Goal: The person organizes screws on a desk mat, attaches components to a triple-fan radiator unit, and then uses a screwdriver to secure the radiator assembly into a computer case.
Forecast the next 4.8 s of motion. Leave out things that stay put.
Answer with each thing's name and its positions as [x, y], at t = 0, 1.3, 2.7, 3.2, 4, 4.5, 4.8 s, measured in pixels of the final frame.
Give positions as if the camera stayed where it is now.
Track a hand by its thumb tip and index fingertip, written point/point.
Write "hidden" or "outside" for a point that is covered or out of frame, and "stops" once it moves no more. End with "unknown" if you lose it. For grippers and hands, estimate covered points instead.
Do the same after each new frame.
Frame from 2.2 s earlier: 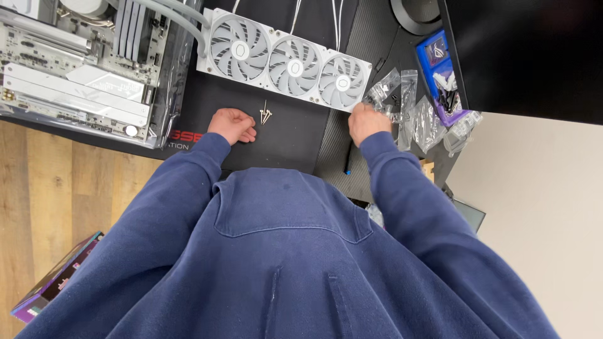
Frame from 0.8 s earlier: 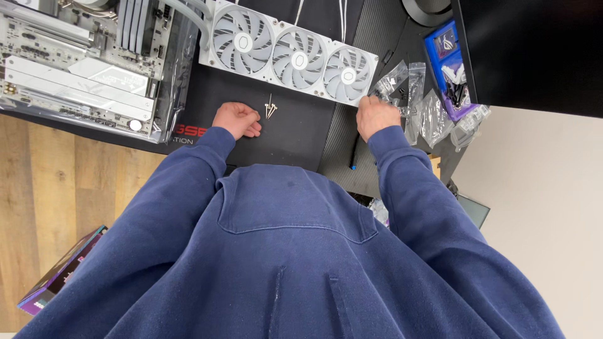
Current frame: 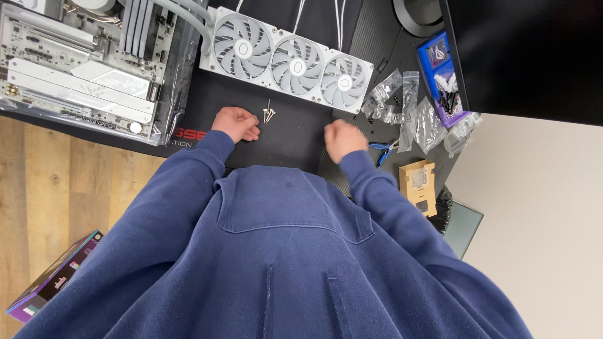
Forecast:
long silver screw: [270, 117] [302, 133] hidden hidden hidden hidden hidden
left hand: [255, 121]/[258, 124] [257, 123]/[255, 122] [326, 45]/[322, 45] [328, 54]/[334, 37] [327, 48]/[320, 49] [324, 46]/[324, 49] [327, 51]/[318, 50]
right hand: [328, 128]/[333, 132] [306, 134]/[307, 133] [341, 57]/[337, 57] [342, 59]/[343, 36] [338, 49]/[340, 51] [343, 55]/[342, 53] [341, 56]/[340, 51]

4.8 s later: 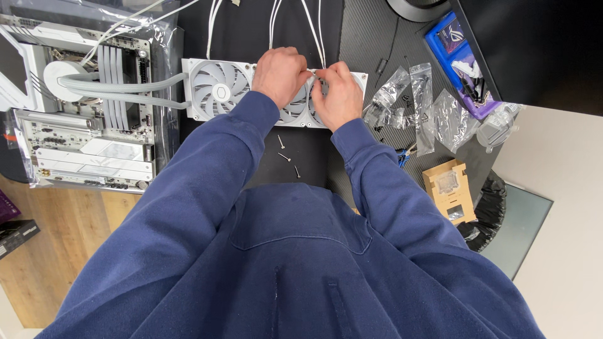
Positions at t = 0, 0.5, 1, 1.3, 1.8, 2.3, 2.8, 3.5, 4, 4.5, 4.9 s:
long silver screw: [281, 141] [281, 141] [281, 141] [281, 141] [281, 141] [281, 141] [281, 141] [281, 141] [277, 137] [262, 127] [247, 118]
long silver screw: [297, 171] [297, 171] [297, 171] [297, 171] [297, 171] [297, 171] [297, 171] [297, 171] [293, 171] [308, 165] [260, 118]
left hand: [308, 73]/[298, 75] [309, 72]/[297, 73] [298, 68]/[301, 71] [308, 72]/[299, 74] [304, 68]/[302, 72] [302, 70]/[309, 71] [262, 165]/[264, 164] [289, 174]/[287, 163] [288, 158]/[280, 146] [273, 149]/[273, 141] [247, 117]/[247, 111]
right hand: [318, 82]/[318, 75] [317, 73]/[315, 73] [313, 76]/[314, 71] [314, 74]/[320, 78] [327, 78]/[324, 75] [321, 75]/[325, 80] [314, 71]/[322, 76] [301, 183]/[306, 176] [294, 179]/[301, 175] [309, 174]/[311, 172] [264, 124]/[262, 118]

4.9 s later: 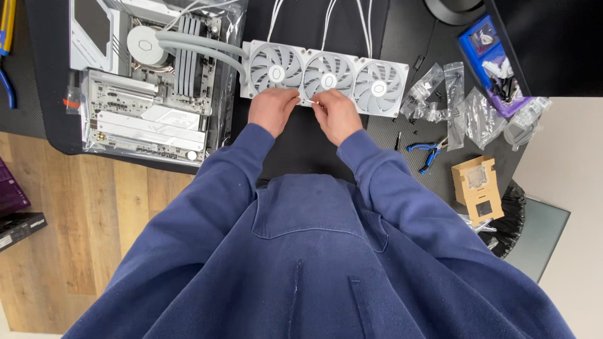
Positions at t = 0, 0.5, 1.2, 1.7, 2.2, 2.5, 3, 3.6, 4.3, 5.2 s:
long silver screw: hidden hidden hidden hidden hidden hidden hidden hidden [324, 126] [334, 150]
left hand: [299, 99]/[298, 94] [295, 105]/[292, 108] [298, 105]/[294, 104] [297, 105]/[294, 103] [297, 105]/[298, 104] [299, 107]/[294, 104] [300, 110]/[293, 106] [301, 105]/[294, 107] [306, 105]/[297, 108] [312, 107]/[304, 110]
right hand: [314, 105]/[313, 100] [311, 111]/[313, 107] [308, 104]/[308, 103] [306, 107]/[308, 107] [306, 107]/[309, 104] [306, 116]/[310, 113] [306, 114]/[306, 105] [305, 108]/[314, 110] [326, 134]/[328, 126] [338, 155]/[340, 152]

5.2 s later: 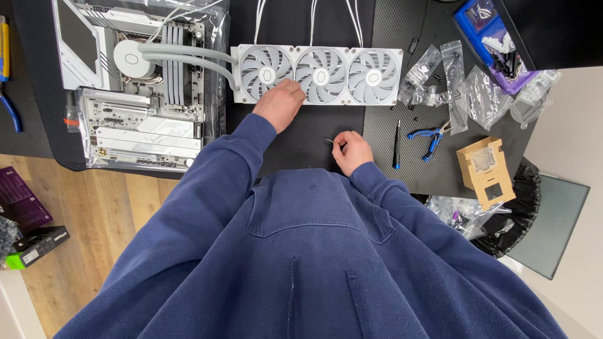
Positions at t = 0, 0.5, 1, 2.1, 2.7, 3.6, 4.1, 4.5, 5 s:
long silver screw: [331, 141] [328, 142] [330, 121] hidden hidden hidden hidden hidden hidden
left hand: [303, 100]/[296, 104] [301, 102]/[296, 103] [298, 110]/[297, 96] [226, 242]/[229, 241] [218, 230]/[222, 233] [214, 229]/[218, 230] [222, 231]/[223, 231] [218, 230]/[218, 230] [190, 222]/[194, 224]
right hand: [336, 146]/[337, 143] [334, 146]/[334, 143] [334, 125]/[337, 125] [244, 35]/[249, 36] [244, 47]/[234, 42] [262, 57]/[262, 54] [263, 60]/[269, 52] [251, 62]/[262, 56] [250, 57]/[265, 59]

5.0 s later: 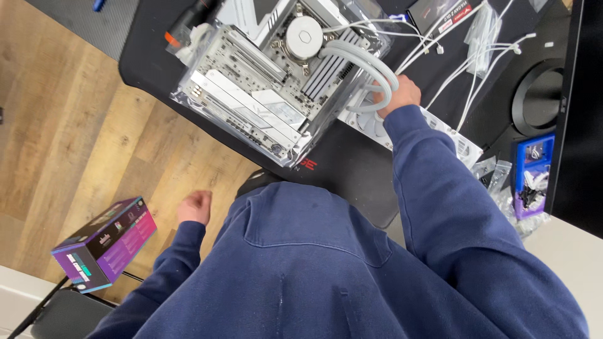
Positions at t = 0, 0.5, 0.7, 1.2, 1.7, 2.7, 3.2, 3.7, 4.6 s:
black-handled screwdriver: [187, 21] [209, 5] [201, 3] [201, 121] [493, 276] [362, 142] [365, 138] [354, 127] [367, 134]
left hand: [210, 193]/[208, 196] [208, 21]/[195, 3] [197, 13]/[192, 4] [206, 133]/[196, 121] [444, 302]/[439, 275] [357, 153]/[364, 137] [359, 152]/[367, 134] [363, 128]/[351, 118] [370, 143]/[369, 125]
right hand: [375, 91]/[383, 98] [400, 178]/[385, 199] [397, 206]/[381, 221] [425, 216]/[413, 206] [528, 271]/[485, 307] [455, 202]/[466, 191] [441, 195]/[462, 184] [438, 191]/[458, 182] [434, 191]/[452, 183]

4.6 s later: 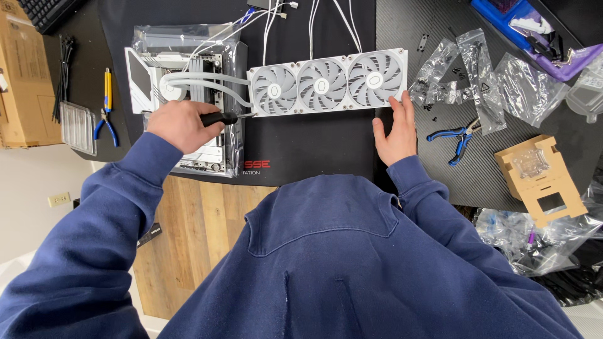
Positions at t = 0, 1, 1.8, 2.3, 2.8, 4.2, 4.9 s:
black-handled screwdriver: [222, 118] [223, 121] [239, 123] [233, 116] stops
left hand: [215, 124]/[216, 112] [217, 132]/[217, 115] [232, 131]/[224, 130] [231, 110]/[218, 129] [222, 124]/[235, 116] [217, 118]/[218, 109] [229, 124]/[221, 113]

